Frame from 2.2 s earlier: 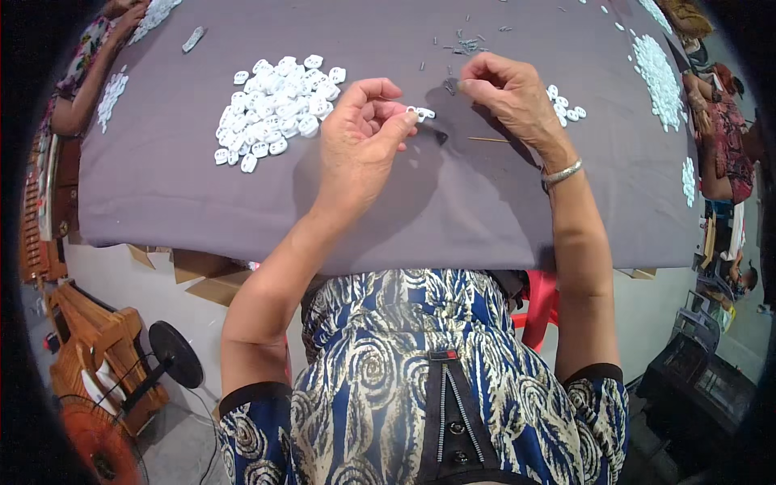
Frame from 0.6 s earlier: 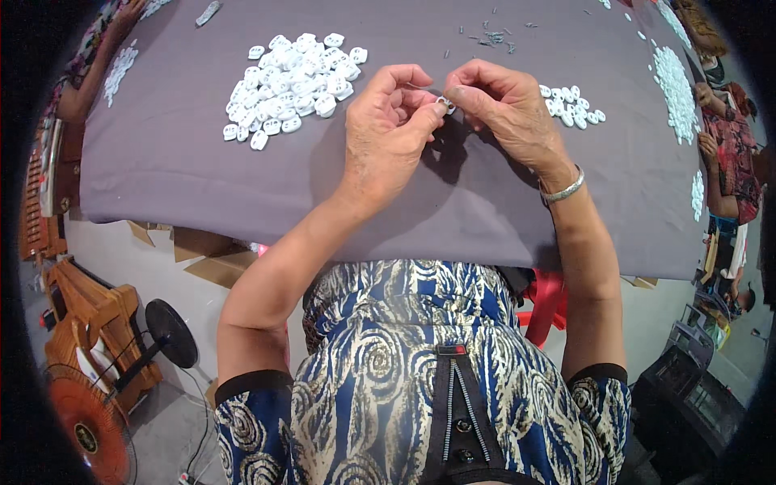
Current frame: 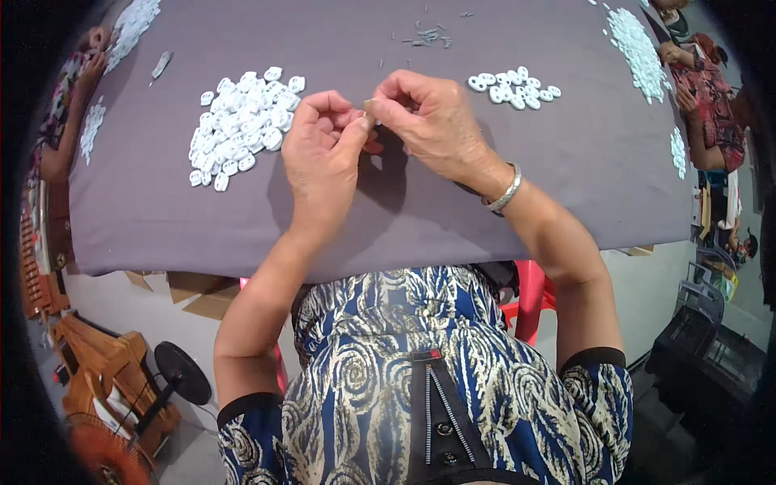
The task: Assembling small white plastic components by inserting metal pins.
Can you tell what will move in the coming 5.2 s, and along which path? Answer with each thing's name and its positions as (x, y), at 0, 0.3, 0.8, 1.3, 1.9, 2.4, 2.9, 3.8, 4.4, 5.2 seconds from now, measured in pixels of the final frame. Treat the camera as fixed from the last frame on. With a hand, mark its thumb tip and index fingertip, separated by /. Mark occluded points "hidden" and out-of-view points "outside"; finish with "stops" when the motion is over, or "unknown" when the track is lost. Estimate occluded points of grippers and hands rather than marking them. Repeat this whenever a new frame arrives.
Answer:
white plastic two-hole insert: (367, 118) (375, 116) (380, 115) (380, 116) (389, 120) (392, 125) (394, 128) (391, 123) (393, 130) (397, 143)
small metal pin: (378, 106) (377, 105) (382, 104) (383, 105) (392, 108) (393, 115) (395, 118) hidden hidden hidden
white oval plastic shell: (477, 84) (477, 84) (477, 84) (477, 84) (432, 82) (396, 99) (393, 106) (386, 113) (388, 122) (392, 140)
left hand: (364, 114)/(348, 100) (369, 115)/(352, 99) (375, 115)/(358, 101) (376, 116)/(358, 100) (384, 117)/(366, 102) (386, 125)/(372, 105) (390, 128)/(375, 107) (380, 120)/(363, 106) (384, 121)/(373, 99) (386, 130)/(379, 107)
right hand: (375, 104)/(382, 106) (421, 61)/(417, 66) (480, 87)/(483, 82) (478, 89)/(475, 76) (441, 80)/(433, 70) (407, 90)/(399, 89) (404, 98)/(399, 97) (389, 128)/(391, 110) (399, 135)/(390, 108) (377, 160)/(400, 138)

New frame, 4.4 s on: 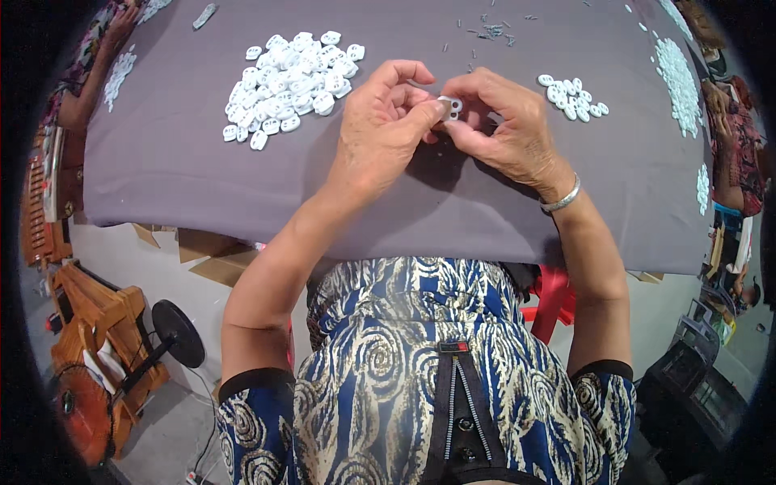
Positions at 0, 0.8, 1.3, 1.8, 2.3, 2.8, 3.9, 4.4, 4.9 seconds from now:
white oval plastic shell: (451, 105) (452, 124) (438, 147) hidden hidden hidden hidden hidden hidden
left hand: (445, 104)/(435, 81) (447, 113)/(442, 90) (427, 105)/(465, 109) (393, 82)/(449, 105) (398, 73)/(441, 95) (414, 85)/(408, 83) (392, 71)/(384, 65) (394, 84)/(390, 79) (402, 86)/(397, 84)
right hand: (455, 121)/(451, 93) (429, 143)/(455, 124) (409, 158)/(424, 141) (404, 144)/(415, 130) (402, 139)/(416, 127) (412, 120)/(441, 113) (478, 65)/(480, 64) (498, 62)/(501, 58) (569, 97)/(572, 91)

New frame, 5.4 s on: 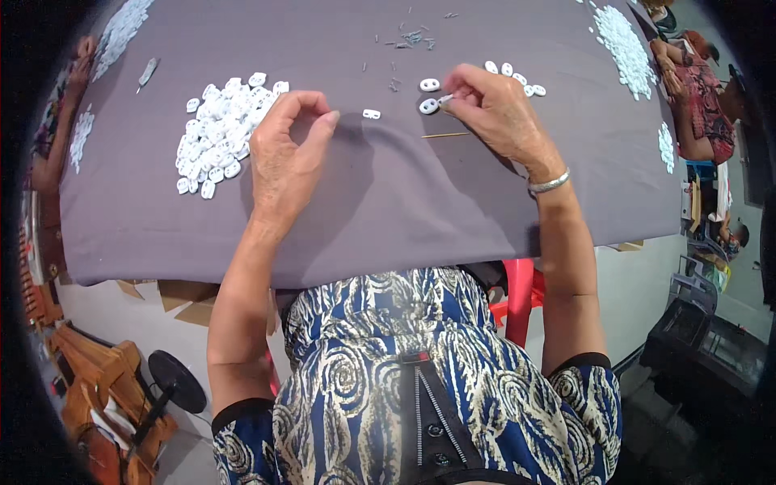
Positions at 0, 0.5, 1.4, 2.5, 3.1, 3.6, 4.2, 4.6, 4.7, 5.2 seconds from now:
white plastic two-hole insert: (446, 98) (435, 97) (381, 129) (376, 138) (363, 119) (362, 114) (370, 120) stops
small metal pin: hidden hidden hidden hidden hidden (390, 68) (367, 111) stops
left hand: (330, 115)/(324, 110) (360, 127)/(353, 110) (374, 127)/(373, 103) (377, 140)/(371, 108) (361, 122)/(351, 96) (360, 117)/(350, 92) (369, 123)/(356, 95) stops
right hand: (451, 102)/(451, 88) (434, 96)/(437, 64) (391, 121)/(385, 119) (379, 135)/(395, 142) (407, 60)/(423, 59) (397, 64)/(405, 69) (371, 100)/(369, 105) (366, 99)/(366, 108) stops

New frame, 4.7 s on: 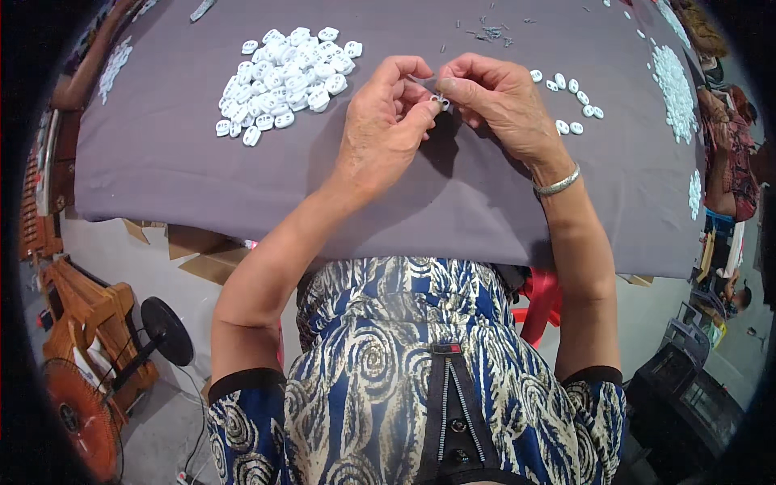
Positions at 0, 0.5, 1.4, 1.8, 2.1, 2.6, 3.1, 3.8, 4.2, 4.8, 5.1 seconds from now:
white plastic two-hole insert: (440, 102) (437, 102) (423, 92) (413, 84) (418, 90) (422, 91) (427, 92) (433, 97) (440, 107) stops
small metal pin: (440, 93) (436, 94) (426, 83) (416, 75) (422, 81) (427, 81) (431, 82) (437, 86) (442, 97) stops
white oval plastic shell: (501, 82) (501, 82) (501, 82) (501, 82) (499, 81) (494, 78) (501, 65) (468, 90) (450, 78) (447, 83) (443, 88)
left hand: (436, 104)/(428, 75) (436, 104)/(426, 73) (420, 93)/(409, 64) (412, 87)/(400, 61) (416, 92)/(406, 67) unknown
right hand: (440, 80)/(436, 88) (437, 83)/(440, 93) (459, 61)/(454, 69) (522, 48)/(524, 51) (509, 77)/(513, 71) (502, 82)/(505, 74) (500, 66)/(498, 58) (478, 91)/(477, 81) (459, 77)/(451, 77) (457, 83)/(451, 82) (453, 85)/(449, 83)

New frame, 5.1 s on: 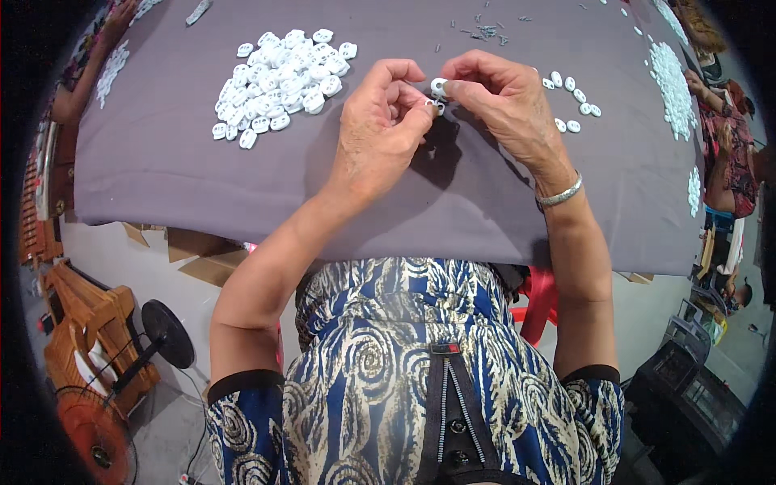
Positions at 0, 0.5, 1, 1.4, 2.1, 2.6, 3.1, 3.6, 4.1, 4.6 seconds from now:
white oval plastic shell: (440, 87) (434, 94) (436, 94) (439, 95) (439, 109) hidden hidden hidden hidden hidden
left hand: (433, 108)/(424, 76) (433, 105)/(422, 77) (428, 103)/(418, 76) (426, 102)/(423, 74) (426, 103)/(422, 77) (428, 90)/(428, 65) (382, 67)/(424, 87) (380, 61)/(412, 82) (377, 50)/(407, 70) (385, 47)/(403, 61)
right hand: (450, 84)/(446, 82) (446, 94)/(441, 89) (443, 109)/(442, 87) (446, 109)/(443, 87) (426, 123)/(435, 100) (407, 131)/(423, 109) (390, 137)/(397, 120) (391, 133)/(397, 117) (396, 117)/(398, 104) (397, 109)/(397, 97)

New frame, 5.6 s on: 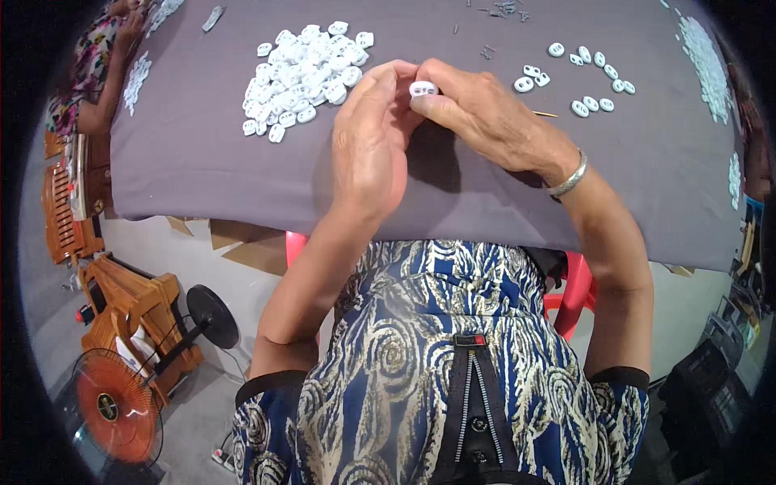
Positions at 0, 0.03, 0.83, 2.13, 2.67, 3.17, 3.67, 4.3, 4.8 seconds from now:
left hand: (379, 71)/(412, 66) (380, 73)/(412, 67) (420, 82)/(421, 79) (352, 49)/(359, 46) (392, 121)/(388, 112) (438, 128)/(434, 120) (438, 130)/(432, 124) (408, 65)/(395, 28) (387, 28)/(371, 11)
right hand: (421, 102)/(425, 91) (425, 100)/(426, 89) (433, 91)/(442, 104) (547, 152)/(566, 161) (718, 316)/(745, 303) (631, 407)/(671, 404) (603, 470)/(626, 481) unknown

